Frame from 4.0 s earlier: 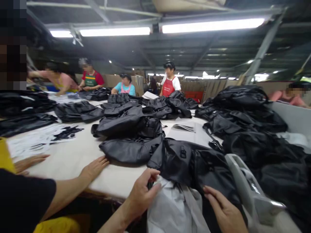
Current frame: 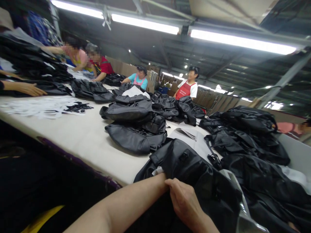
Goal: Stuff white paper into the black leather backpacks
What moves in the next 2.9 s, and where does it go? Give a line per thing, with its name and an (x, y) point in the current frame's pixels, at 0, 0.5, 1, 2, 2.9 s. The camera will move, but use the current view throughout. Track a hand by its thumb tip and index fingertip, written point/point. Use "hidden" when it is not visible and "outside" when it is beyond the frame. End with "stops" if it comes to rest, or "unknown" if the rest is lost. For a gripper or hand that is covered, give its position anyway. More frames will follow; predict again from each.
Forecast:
black leather backpack: (194, 178) (190, 175) (185, 175) (187, 177) (185, 177)
white stuffing paper: hidden (160, 170) (155, 175) hidden hidden
right hand: (174, 186)/(166, 184) (175, 179)/(170, 173) (182, 182)/(179, 174) (176, 184)/(171, 174) (174, 186)/(170, 175)

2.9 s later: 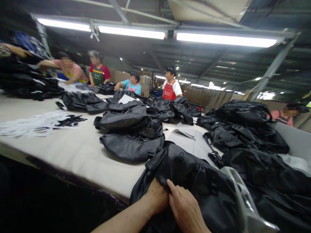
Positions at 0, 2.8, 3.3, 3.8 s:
black leather backpack: (187, 181) (176, 195) stops
left hand: (174, 193)/(177, 186) outside outside outside
right hand: (175, 194)/(170, 181) outside unknown

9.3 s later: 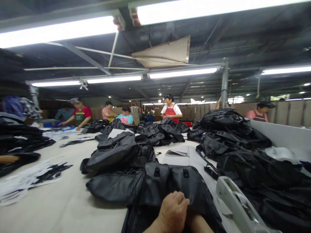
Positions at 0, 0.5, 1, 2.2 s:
black leather backpack: (170, 194) (167, 201) (176, 226) (176, 226)
left hand: (186, 205)/(190, 208) (185, 205)/(186, 205) outside (106, 194)/(104, 190)

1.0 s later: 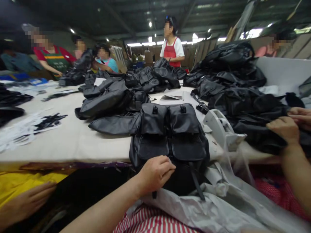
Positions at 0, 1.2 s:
white stuffing paper: (214, 207) (177, 179)
left hand: (174, 171)/(176, 170) (89, 116)/(88, 116)
right hand: (244, 158)/(227, 155) (206, 122)/(202, 112)

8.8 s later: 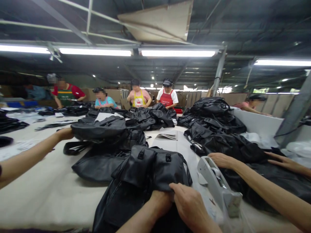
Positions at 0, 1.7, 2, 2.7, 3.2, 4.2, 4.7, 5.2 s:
black leather backpack: (143, 184) (130, 186) (130, 186) (130, 186) (134, 177) (145, 168) (142, 174) (143, 173)

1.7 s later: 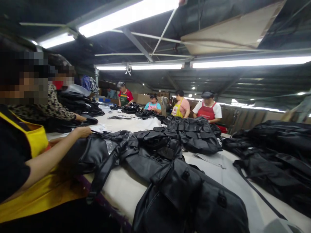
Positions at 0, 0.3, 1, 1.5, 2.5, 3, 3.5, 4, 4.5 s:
black leather backpack: (190, 201) (190, 201) (190, 201) (193, 198) (198, 191) (194, 195) (197, 196) (199, 198) (197, 195)

